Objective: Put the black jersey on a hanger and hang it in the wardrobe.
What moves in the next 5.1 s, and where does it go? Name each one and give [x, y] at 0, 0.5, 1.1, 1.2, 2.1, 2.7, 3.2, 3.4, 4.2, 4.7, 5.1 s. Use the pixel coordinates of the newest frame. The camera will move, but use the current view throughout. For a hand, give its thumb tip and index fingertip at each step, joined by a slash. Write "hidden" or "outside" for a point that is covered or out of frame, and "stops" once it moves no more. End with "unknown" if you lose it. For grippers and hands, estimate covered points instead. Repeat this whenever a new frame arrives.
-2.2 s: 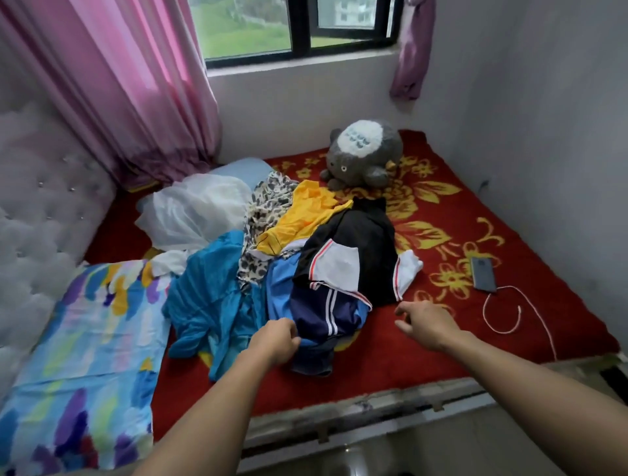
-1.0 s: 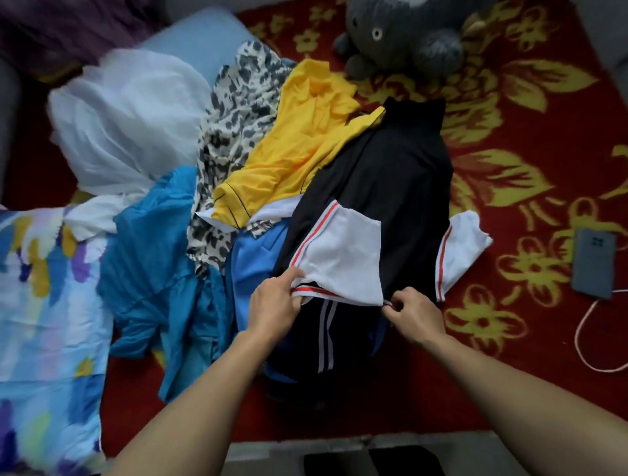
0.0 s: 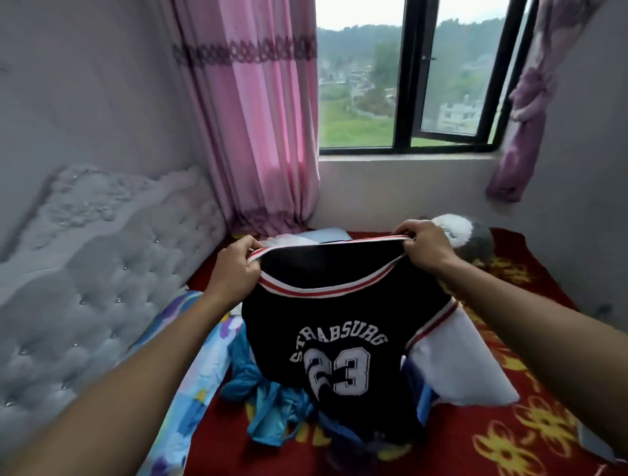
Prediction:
black jersey with white sleeves: [343, 339] outside hidden hidden hidden hidden hidden hidden hidden hidden hidden
left hand: [256, 261]/[264, 260] outside unknown
right hand: [404, 241]/[391, 237] [246, 381]/[261, 400] unknown

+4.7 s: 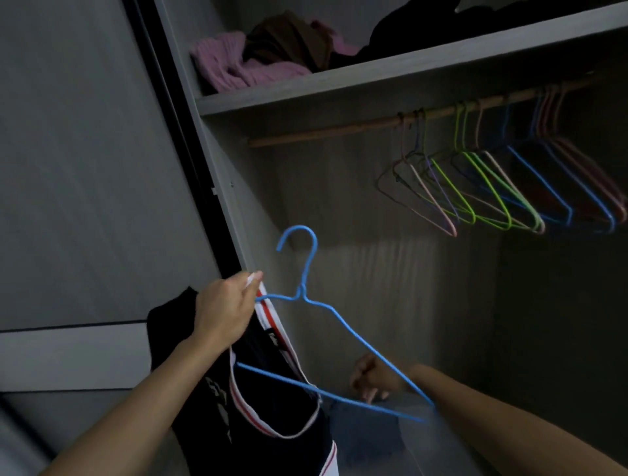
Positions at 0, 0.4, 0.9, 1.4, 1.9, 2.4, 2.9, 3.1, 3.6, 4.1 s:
black jersey with white sleeves: [250, 402] [244, 416] [278, 422] [298, 426] [319, 422] [313, 432] [329, 433] [326, 438] [392, 391] [315, 270]
blue wire hanger: [299, 334] [294, 298] [309, 313] [280, 321] [281, 336] [298, 334] [319, 316] [330, 322] [373, 248] [285, 167]
left hand: [259, 275]/[251, 293] [235, 261]/[229, 293] [257, 258]/[240, 293] [226, 319]/[226, 320] [281, 315]/[257, 344] [295, 329]/[303, 332] [276, 343]/[277, 349] [279, 338]/[283, 342] [251, 311]/[252, 310] [253, 282]/[243, 296]
right hand: [358, 397]/[351, 388] [289, 374]/[295, 374] [299, 377]/[304, 374] [404, 332]/[394, 325] [443, 329]/[424, 322] [354, 337]/[364, 329] [380, 316]/[383, 309] [358, 323]/[368, 331] [405, 239]/[408, 254] [300, 181]/[292, 180]

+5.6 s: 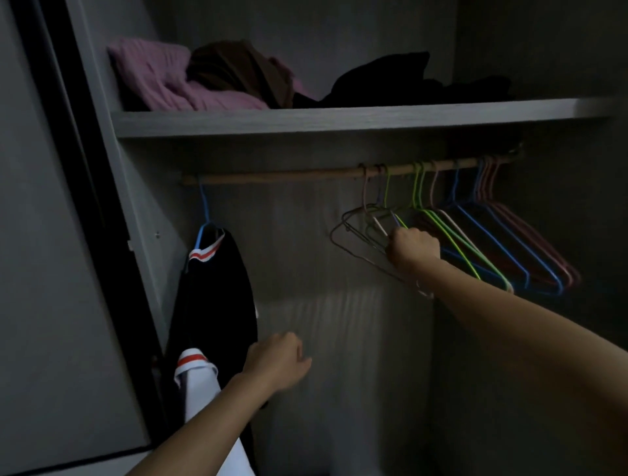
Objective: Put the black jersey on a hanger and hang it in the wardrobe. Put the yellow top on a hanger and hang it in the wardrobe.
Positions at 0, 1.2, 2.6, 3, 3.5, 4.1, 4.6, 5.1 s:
pale pink wire hanger: [378, 240] outside hidden hidden hidden hidden hidden hidden
left hand: [312, 354]/[298, 360] outside unknown

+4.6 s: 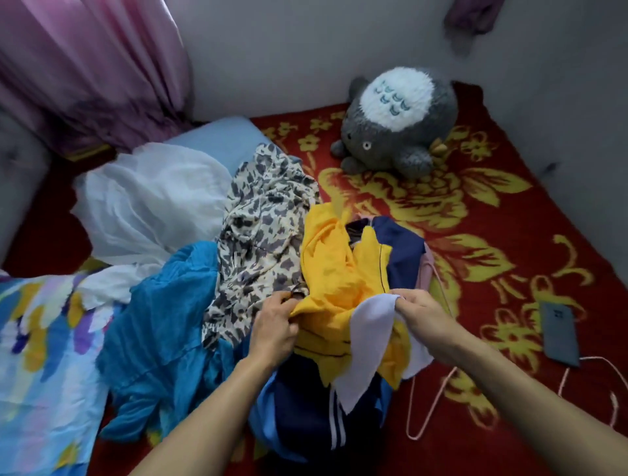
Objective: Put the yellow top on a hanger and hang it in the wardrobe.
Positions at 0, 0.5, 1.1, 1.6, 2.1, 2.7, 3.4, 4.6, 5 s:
yellow top with white collar: [348, 294] [404, 301] [337, 292] [291, 394] [311, 402] [324, 394] [323, 403] [320, 397] [317, 401]
pale pink wire hanger: [437, 358] [437, 358] [437, 358] [437, 358] [437, 358] [437, 358] [437, 358] [374, 336] [348, 335]
left hand: [291, 323]/[302, 312] [397, 355]/[354, 272] [256, 213]/[272, 217] [254, 290]/[214, 331] [291, 320]/[275, 300] [327, 315]/[323, 293] [301, 296]/[296, 307] [293, 312]/[300, 307] [267, 332]/[265, 329]
right hand: [387, 302]/[391, 319] [451, 181]/[417, 219] [503, 312]/[504, 295] [382, 304]/[377, 310] [372, 319]/[392, 308] [379, 312]/[379, 319] [408, 328]/[411, 340] [345, 303]/[351, 326] [329, 306]/[327, 317]

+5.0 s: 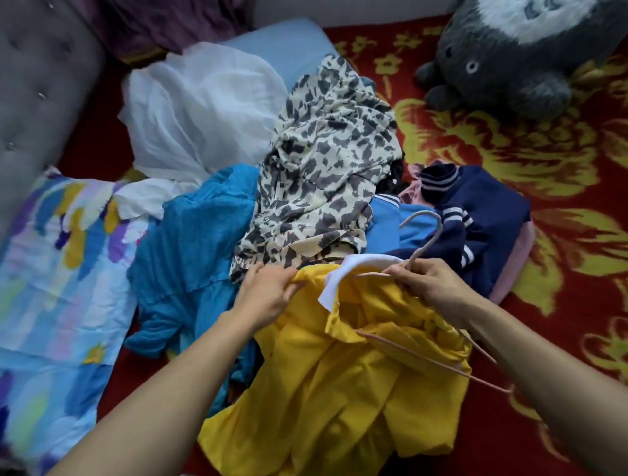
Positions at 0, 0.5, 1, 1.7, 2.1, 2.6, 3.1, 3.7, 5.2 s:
yellow top with white collar: [348, 373] [338, 368] [339, 378] [340, 369] [335, 370] [332, 378] [340, 383] [365, 353] hidden
pale pink wire hanger: [407, 309] [372, 293] [391, 315] [370, 282] [357, 276] [354, 286] [378, 283] [431, 215] hidden
left hand: [302, 282]/[300, 279] [316, 264]/[318, 249] [392, 282]/[388, 282] [383, 279]/[382, 277] [351, 278]/[346, 265] [323, 275]/[328, 275] [327, 298]/[333, 286] [356, 216]/[347, 199] unknown
right hand: [388, 267]/[383, 280] [419, 302]/[434, 291] [476, 343]/[478, 337] [445, 328]/[444, 330] [403, 289]/[405, 280] [378, 295]/[379, 295] [377, 275]/[388, 262] [448, 173]/[450, 179] unknown

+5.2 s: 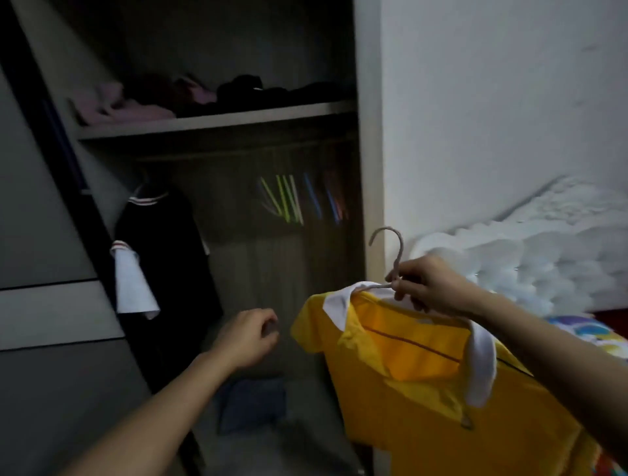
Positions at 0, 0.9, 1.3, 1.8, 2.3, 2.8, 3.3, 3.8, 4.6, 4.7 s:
black jersey with white sleeves: [162, 275] [162, 275] [144, 261] [131, 253] [115, 248] [115, 248] [115, 248] [115, 248] hidden hidden
yellow top with white collar: [442, 393] [206, 262] [171, 248] [172, 248] [172, 248] [172, 248] [172, 248] [172, 248] hidden hidden
pale pink wire hanger: [394, 285] [182, 190] [159, 167] [166, 185] [166, 185] [166, 185] [166, 185] [166, 185] hidden hidden
purple wire hanger: [267, 199] [267, 199] [267, 199] [267, 199] [267, 199] [267, 199] [264, 194] [261, 177] [405, 336] [448, 349]
left hand: [279, 331]/[278, 323] [130, 237]/[128, 235] [120, 219]/[121, 217] [128, 218]/[130, 215] [218, 241]/[218, 239] [275, 212]/[272, 209] [267, 193]/[267, 194] [255, 174]/[263, 175] [443, 356]/[443, 369] [493, 381]/[489, 395]
right hand: [393, 283]/[392, 288] [187, 192]/[183, 194] [161, 170]/[160, 176] [177, 182]/[175, 185] [248, 231]/[251, 233] [370, 269]/[373, 273] [330, 250]/[329, 251] [325, 243]/[324, 243] [556, 434]/[554, 441] outside

